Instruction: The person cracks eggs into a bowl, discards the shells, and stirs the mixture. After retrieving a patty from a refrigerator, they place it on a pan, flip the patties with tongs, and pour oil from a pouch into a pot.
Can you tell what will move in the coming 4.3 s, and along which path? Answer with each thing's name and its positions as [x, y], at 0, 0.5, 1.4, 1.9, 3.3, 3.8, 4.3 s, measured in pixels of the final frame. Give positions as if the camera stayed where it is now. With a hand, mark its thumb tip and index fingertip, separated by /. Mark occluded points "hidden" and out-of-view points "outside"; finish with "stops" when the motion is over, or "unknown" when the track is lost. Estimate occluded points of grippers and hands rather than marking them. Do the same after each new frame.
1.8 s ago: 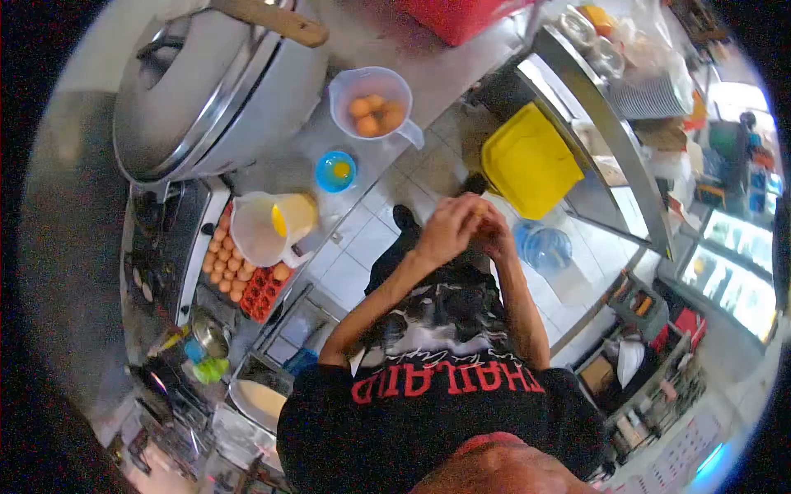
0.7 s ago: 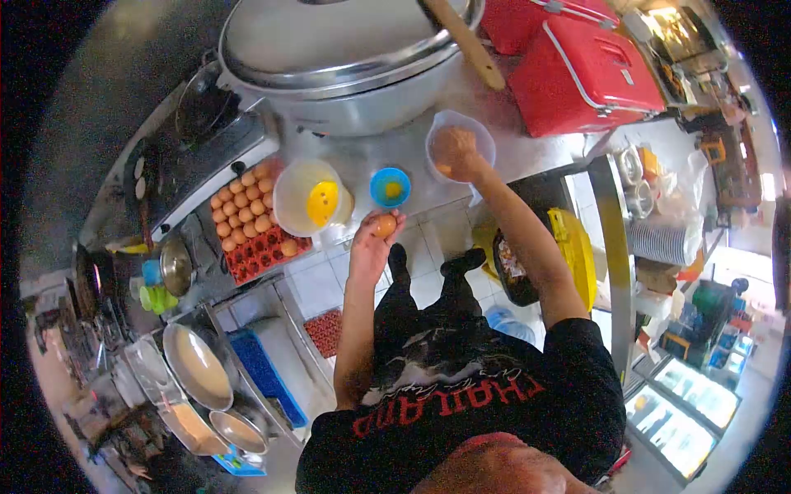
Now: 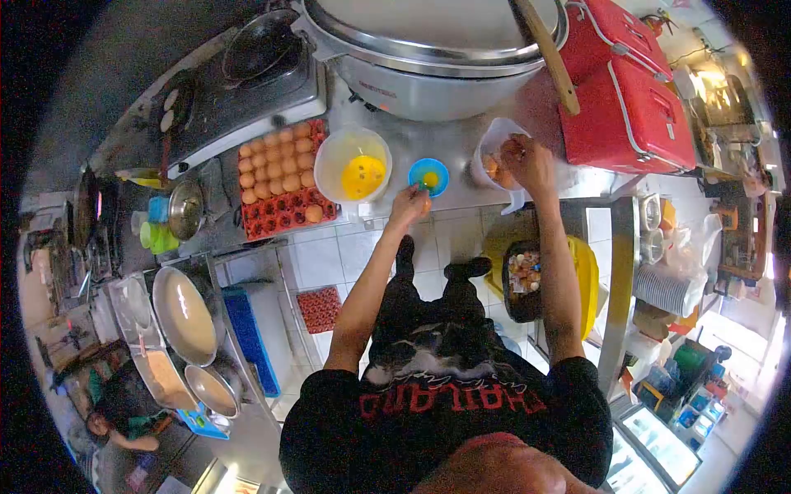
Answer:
brown egg: [421, 205] [420, 199] [416, 186] [414, 188] hidden [440, 239] [411, 242]
brown egg: [510, 148] [510, 163] [431, 177] [435, 175] [422, 184] [550, 265] hidden
left hand: [427, 192]/[423, 191] [424, 212]/[418, 212] [421, 193]/[417, 175] [412, 192]/[413, 175] [412, 194]/[412, 173] [438, 223]/[443, 220] [404, 239]/[407, 226]
right hand: [506, 150]/[513, 147] [509, 165]/[517, 159] [429, 187]/[438, 168] [440, 178]/[440, 169] [430, 195]/[422, 171] [544, 272]/[555, 260] [486, 167]/[490, 165]

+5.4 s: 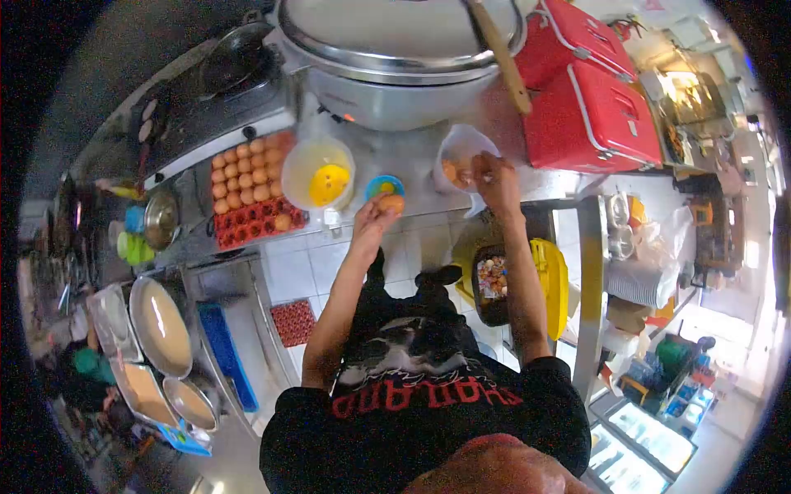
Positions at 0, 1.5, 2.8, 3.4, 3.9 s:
brown egg: [391, 205] [380, 194] hidden [493, 245] [414, 236]
brown egg: [480, 172] [403, 183] [391, 190] [521, 275] hidden
left hand: [393, 210]/[391, 196] [384, 204]/[383, 181] [374, 198]/[377, 178] [504, 274]/[517, 241] [412, 226]/[422, 218]
right hand: [484, 168]/[487, 155] [388, 192]/[392, 178] [391, 192]/[390, 179] [513, 272]/[520, 262] [442, 228]/[455, 201]

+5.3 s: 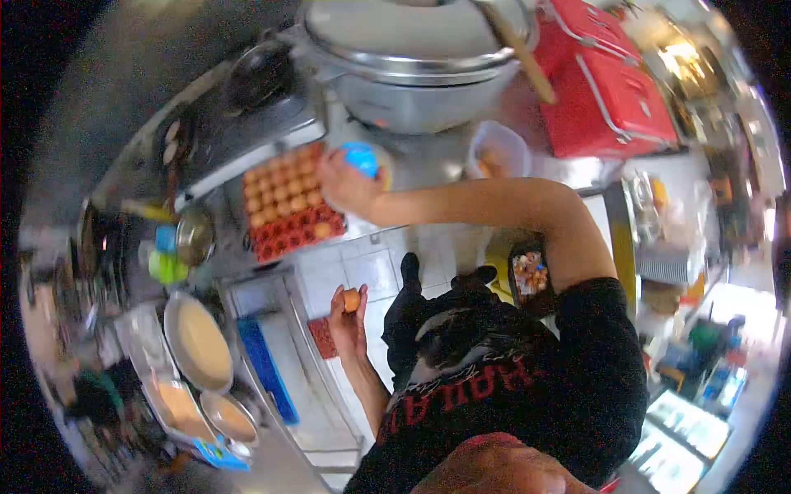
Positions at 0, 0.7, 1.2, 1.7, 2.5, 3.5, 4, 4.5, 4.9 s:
small blue bowl: [358, 159] [429, 198] [407, 149] stops
brown egg: [351, 300] [391, 264] [388, 270] [414, 236] [429, 209] [421, 211] [408, 224] [401, 232] [401, 233]
left hand: [340, 300]/[344, 289] [379, 262]/[387, 252] [375, 267]/[383, 258] [407, 236]/[412, 225] [423, 211]/[428, 200] [420, 214]/[418, 201] [407, 227]/[405, 214] [399, 235]/[398, 223] [399, 235]/[397, 224]
right hand: [357, 171]/[341, 162] [429, 220]/[440, 183] [481, 163]/[483, 162] [483, 160]/[482, 149] [506, 168]/[515, 157] [520, 154]/[517, 145] [542, 156]/[549, 148] [556, 173]/[559, 166] [555, 173]/[555, 165]

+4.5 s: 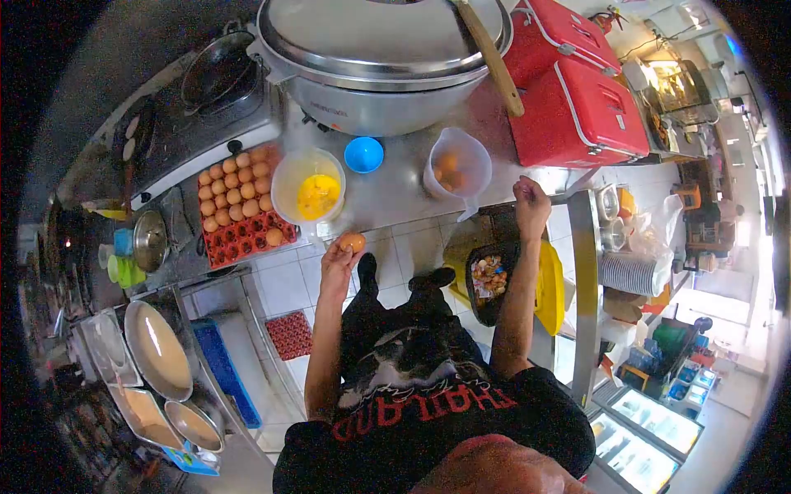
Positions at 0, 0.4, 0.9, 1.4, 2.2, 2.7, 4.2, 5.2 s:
small blue bowl: [363, 154] [363, 154] [363, 154] [363, 154] [363, 154] [373, 173] [381, 203] [381, 203]
brown egg: [352, 243] [352, 243] [355, 244] [362, 243] [382, 232] hidden [376, 210] [304, 302]
brown egg: hidden hidden hidden hidden hidden [456, 166] [465, 167] [255, 238]
left hand: [350, 246]/[349, 233] [350, 246]/[349, 234] [350, 247]/[351, 236] [358, 247]/[358, 234] [385, 237]/[370, 206] [384, 200]/[384, 201] [374, 210]/[373, 200] [300, 307]/[302, 295]
right hand: [519, 186]/[523, 178] [518, 186]/[518, 177] [516, 183]/[518, 178] [512, 182]/[514, 175] [441, 169]/[440, 157] [453, 166]/[463, 159] [487, 166]/[475, 159] [252, 247]/[249, 240]

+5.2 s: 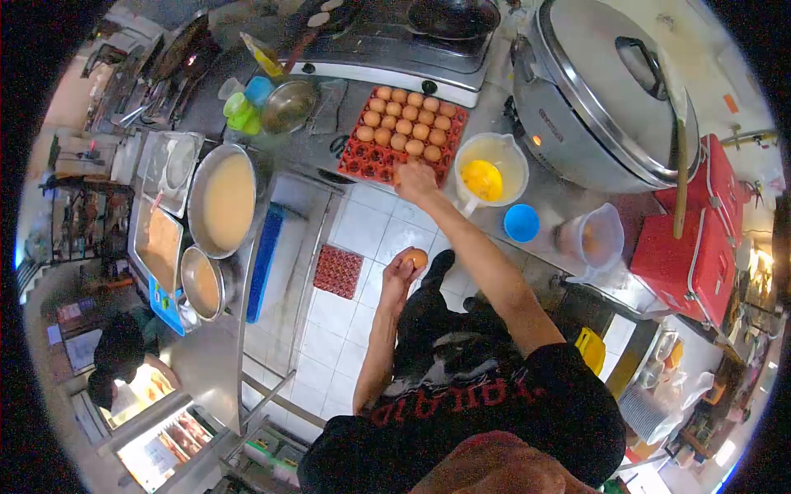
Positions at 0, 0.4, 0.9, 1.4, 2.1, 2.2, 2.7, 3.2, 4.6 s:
brown egg: [415, 258] [430, 252] [505, 262] [508, 269] [529, 239] [531, 233] [534, 223] [529, 219] [517, 220]
brown egg: hidden hidden hidden hidden [613, 249] [612, 250] [619, 256] [559, 223] [530, 221]
left hand: [411, 260]/[415, 251] [427, 251]/[432, 244] [503, 260]/[509, 252] [507, 268]/[512, 258] [526, 242]/[530, 227] [528, 237]/[532, 222] [535, 225]/[536, 210] [528, 227]/[535, 208] [523, 226]/[525, 212]
right hand: [400, 180]/[400, 172] [560, 210]/[564, 201] [579, 235]/[584, 233] [575, 236]/[579, 231] [607, 246]/[614, 238] [611, 248]/[620, 242] [616, 251]/[624, 250] [550, 227]/[564, 220] [529, 227]/[530, 215]

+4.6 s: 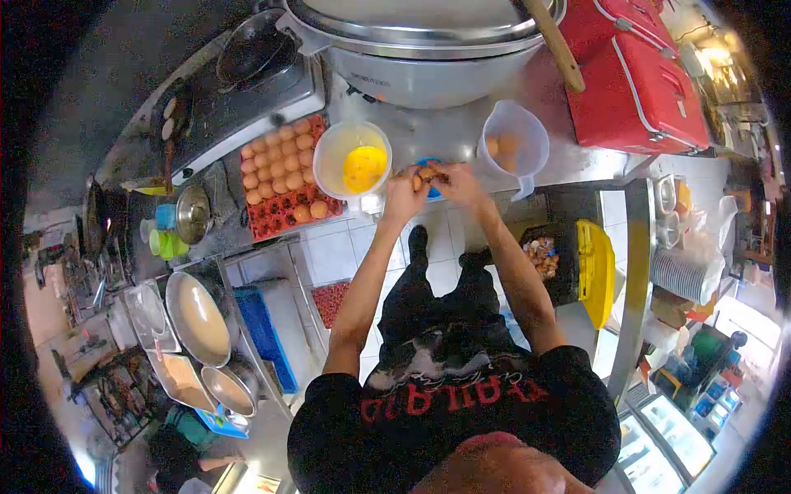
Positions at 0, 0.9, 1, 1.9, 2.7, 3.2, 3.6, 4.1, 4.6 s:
brown egg: [417, 182] [439, 207] [429, 212] [377, 259] [429, 208] [445, 177] [431, 176] [426, 174] [419, 184]
brown egg: [429, 174] [494, 196] [554, 228] hidden hidden hidden hidden hidden hidden
brown egg: hidden hidden hidden hidden [519, 147] [523, 146] [510, 147] [445, 166] [440, 171]
left hand: [425, 183]/[419, 169] [454, 204]/[447, 178] [446, 209]/[438, 190] [364, 257]/[373, 247] [422, 208]/[430, 193] [440, 180]/[442, 162] [436, 181]/[429, 160] [432, 183]/[425, 159] [424, 176]/[423, 162]
right hand: [431, 181]/[426, 168] [491, 210]/[502, 184] [546, 241]/[562, 218] [494, 149]/[494, 139] [518, 150]/[511, 143] [515, 152]/[519, 137] [503, 157]/[516, 132] [440, 174]/[451, 154] [447, 169]/[442, 162]

